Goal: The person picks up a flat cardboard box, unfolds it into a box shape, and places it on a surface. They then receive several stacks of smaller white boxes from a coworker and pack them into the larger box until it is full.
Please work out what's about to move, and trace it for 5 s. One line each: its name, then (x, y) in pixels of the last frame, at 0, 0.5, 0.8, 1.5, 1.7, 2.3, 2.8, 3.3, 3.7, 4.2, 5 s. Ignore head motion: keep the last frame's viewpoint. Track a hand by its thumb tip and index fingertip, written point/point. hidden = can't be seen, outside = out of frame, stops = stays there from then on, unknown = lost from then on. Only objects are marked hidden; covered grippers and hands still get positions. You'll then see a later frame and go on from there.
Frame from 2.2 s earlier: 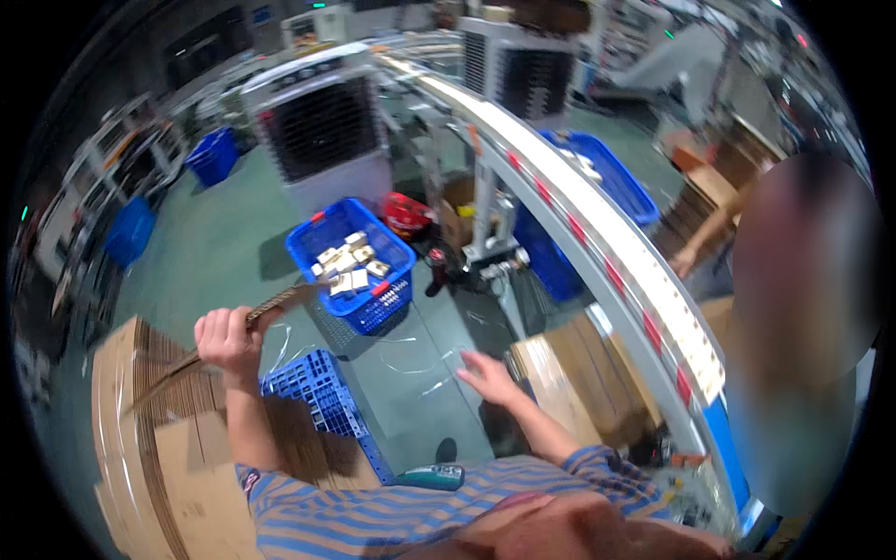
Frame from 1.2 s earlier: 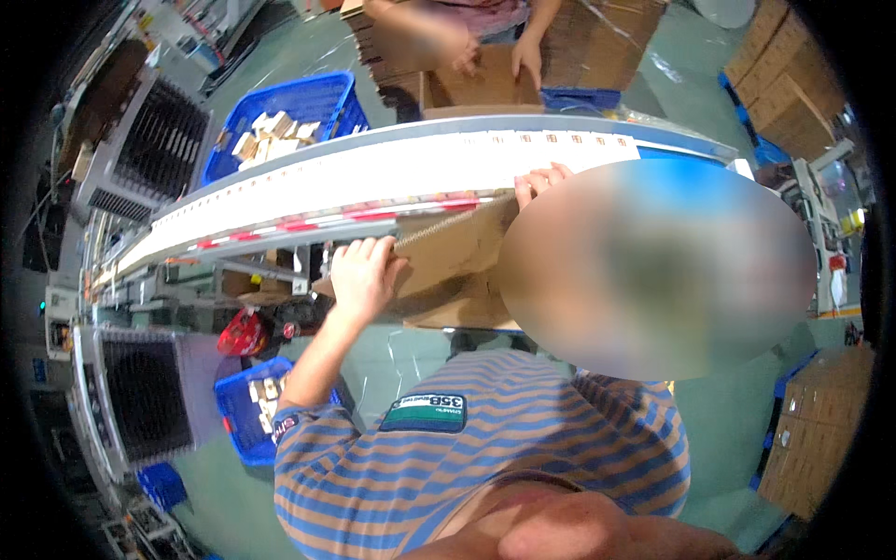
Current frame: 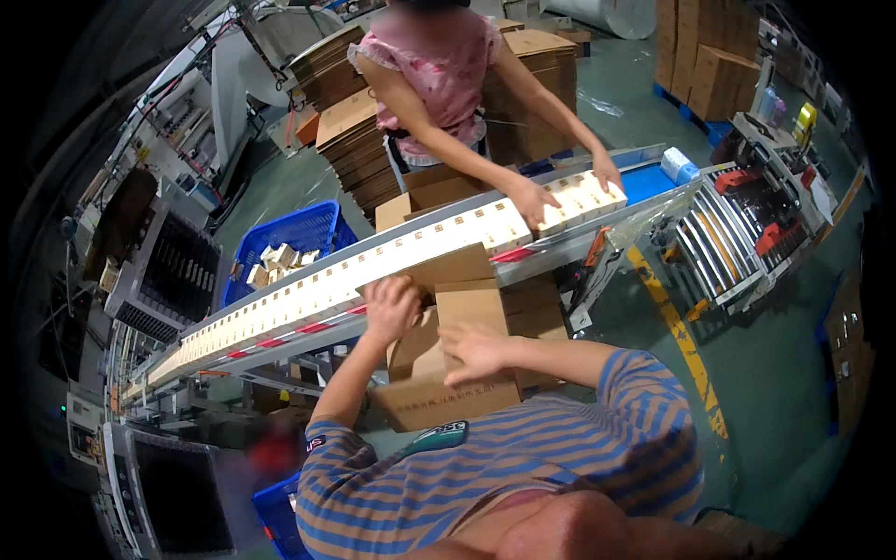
brown cardboard box: (445, 343) (448, 343) (523, 341) (454, 345) (458, 346) (464, 358) (459, 352) (463, 357) (461, 357) (458, 358) (452, 358)
left hand: (418, 303)/(416, 292) (437, 351)/(424, 323) (446, 328)/(426, 320) (461, 425)/(459, 416) (457, 419)/(451, 407) (413, 376)/(386, 372) (422, 380)/(397, 367) (424, 379)/(398, 366) (423, 380)/(398, 367) (429, 379)/(402, 366) (431, 377)/(404, 365)
right hand: (452, 385)/(450, 355) (441, 373)/(435, 345) (563, 309)/(570, 290) (530, 411)/(531, 408) (524, 347)/(522, 353) (543, 334)/(558, 326) (512, 341)/(524, 319) (513, 341)/(526, 318) (513, 341)/(526, 317) (516, 338)/(527, 314) (521, 339)/(531, 313)

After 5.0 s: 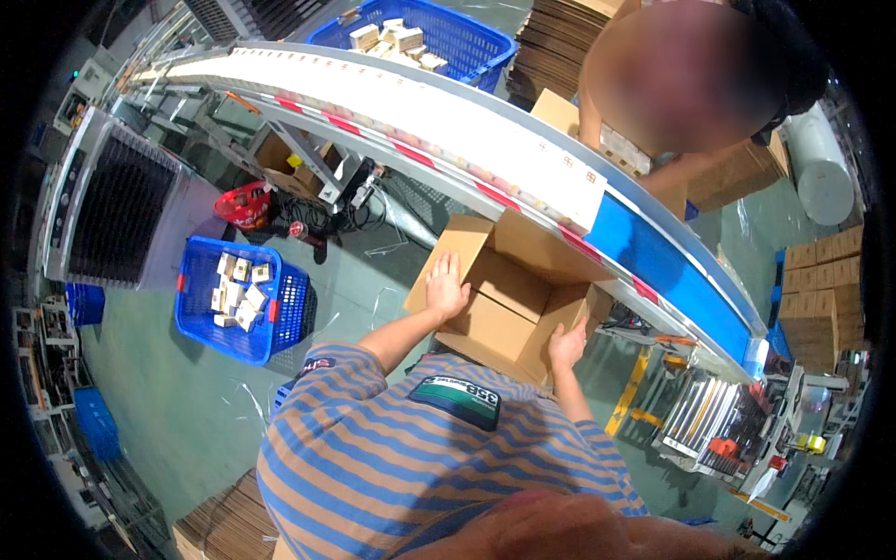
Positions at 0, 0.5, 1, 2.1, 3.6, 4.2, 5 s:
stack of small white boxes: hidden hidden hidden hidden (502, 149) (399, 79) (554, 188)
left hand: (465, 285)/(452, 253) (466, 285)/(453, 252) (465, 285)/(452, 253) (466, 285)/(454, 252) (477, 129)/(450, 105) (384, 58)/(375, 55) (481, 128)/(506, 146)
right hand: (559, 327)/(585, 318) (560, 326)/(586, 317) (559, 327)/(586, 317) (559, 327)/(586, 319) (560, 199)/(580, 186) (493, 108)/(491, 112) (643, 235)/(633, 222)

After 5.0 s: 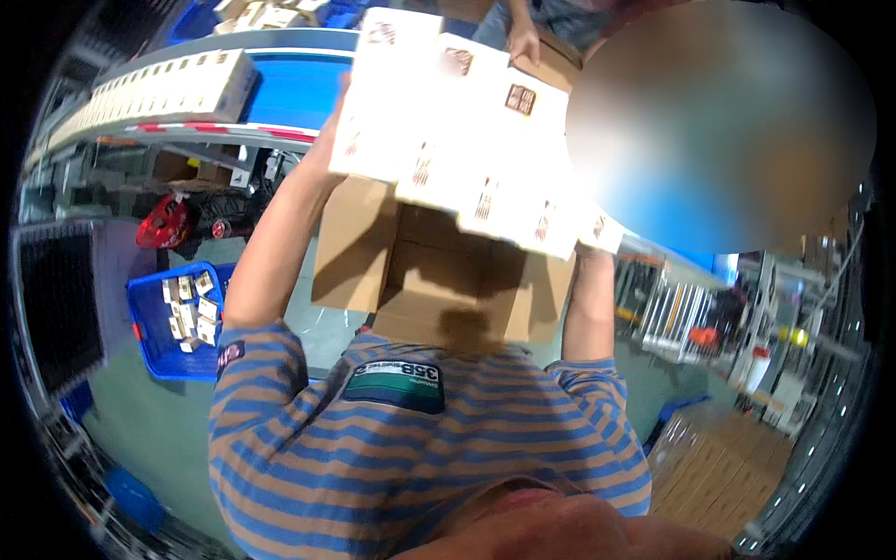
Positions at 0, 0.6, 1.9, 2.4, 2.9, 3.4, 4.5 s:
stack of small white boxes: (469, 140) (444, 289) stops
stack of small white boxes: (213, 87) (213, 87) (508, 104) (463, 236) (472, 248) (457, 230) (430, 228)
stack of small white boxes: hidden hidden (198, 86) (198, 86) (198, 86) (198, 86) (360, 84)
left hand: (355, 88)/(398, 92) (436, 245)/(424, 237) (455, 125)/(425, 54) (446, 274)/(445, 214) (455, 255)/(462, 227) (442, 269)/(458, 236) (334, 77)/(338, 60)
right hand: (593, 169)/(577, 149) (466, 241)/(470, 238) (560, 156)/(584, 138) (465, 276)/(492, 234) (470, 241)/(470, 231) (454, 278)/(467, 235) (424, 94)/(460, 71)

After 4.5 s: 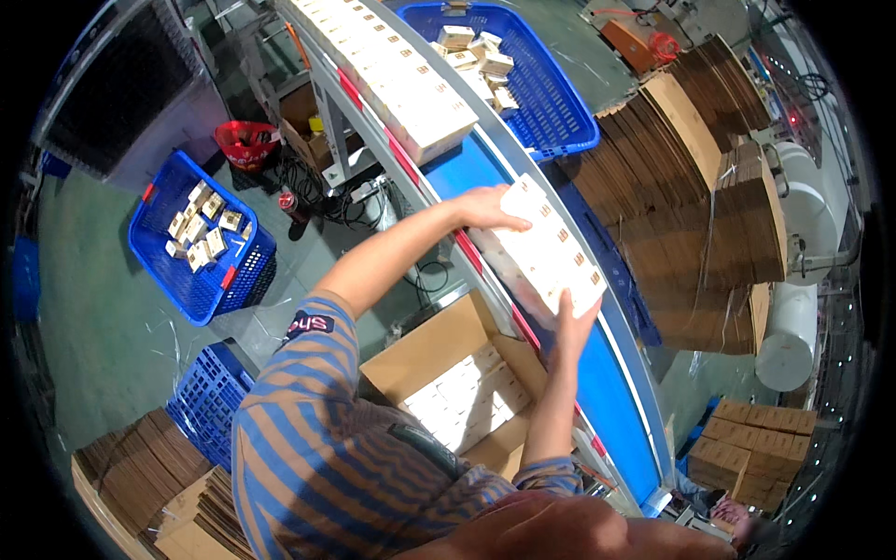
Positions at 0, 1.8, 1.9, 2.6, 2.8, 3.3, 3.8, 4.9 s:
stack of small white boxes: (539, 252) (449, 424) stops
stack of small white boxes: (423, 109) (423, 109) (423, 109) (423, 109) (438, 138) (574, 315) (512, 418) (505, 421)
left hand: (528, 229)/(530, 209) (465, 388)/(451, 374) (474, 386)/(465, 367) (436, 86)/(416, 54) (418, 80)/(379, 66) (570, 289)/(567, 260) (455, 414)/(504, 379) (394, 448)/(407, 442)
right hand: (564, 289)/(591, 286) (514, 439)/(510, 435) (515, 437)/(514, 434) (555, 369)/(562, 357) (554, 364)/(562, 355) (592, 346)/(595, 335) (493, 443)/(544, 439) (543, 397)/(570, 389)

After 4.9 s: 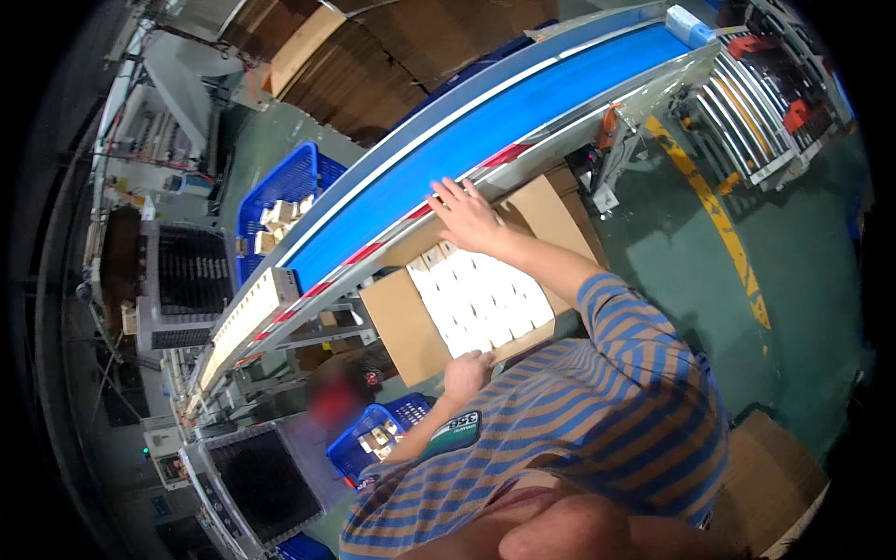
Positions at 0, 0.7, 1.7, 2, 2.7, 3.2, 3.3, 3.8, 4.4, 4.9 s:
brown cardboard box: (479, 287) (464, 308) (487, 279) (531, 272) (711, 207) (776, 125) (773, 108) (754, 67) (780, 53) (790, 70)
left hand: (490, 372)/(493, 357) (493, 308)/(465, 276) (459, 283)/(430, 265) (470, 274)/(468, 272) (629, 173)/(630, 193) (710, 107)/(721, 125) (713, 103)/(719, 117) (723, 84)/(704, 79) (756, 81)/(736, 73) (702, 230)/(670, 259)
right hand: (440, 230)/(433, 201) (498, 301)/(505, 261) (515, 244)/(542, 224) (571, 233)/(588, 222) (753, 191)/(748, 206) (801, 115)/(803, 130) (787, 92)/(791, 104) (740, 59)/(744, 53) (757, 59)/(761, 49) (731, 229)/(721, 228)

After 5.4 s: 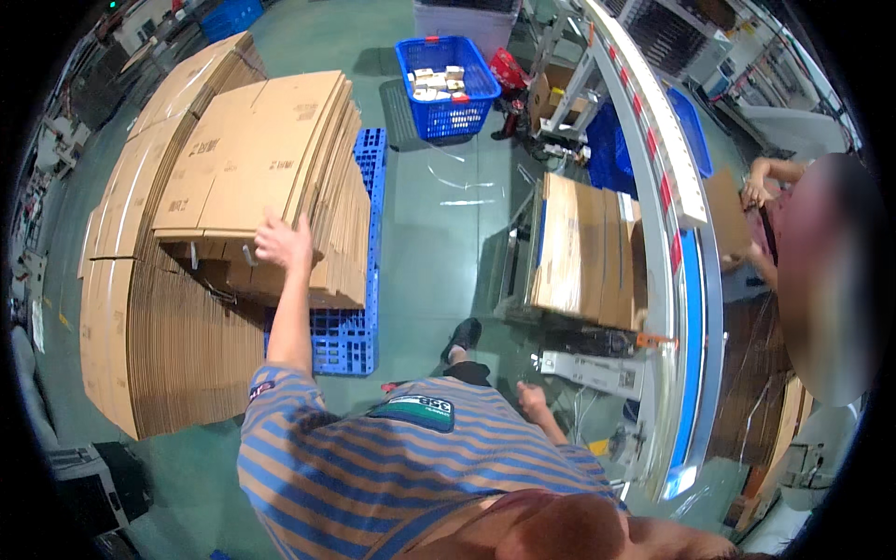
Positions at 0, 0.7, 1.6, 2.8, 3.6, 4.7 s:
brown cardboard box: (252, 157) (266, 126) (609, 98) (626, 174) (612, 163) (589, 190)
left hand: (300, 217)/(261, 210) (294, 181)/(287, 159) (604, 66)/(612, 59) (624, 141)/(628, 131) (662, 145)/(672, 140) (574, 156)/(576, 164)
right hand: (517, 383)/(518, 390) (501, 208)/(504, 212) (620, 123)/(627, 135) (672, 219)/(678, 237) (602, 162)/(613, 169) (565, 290)/(562, 272)

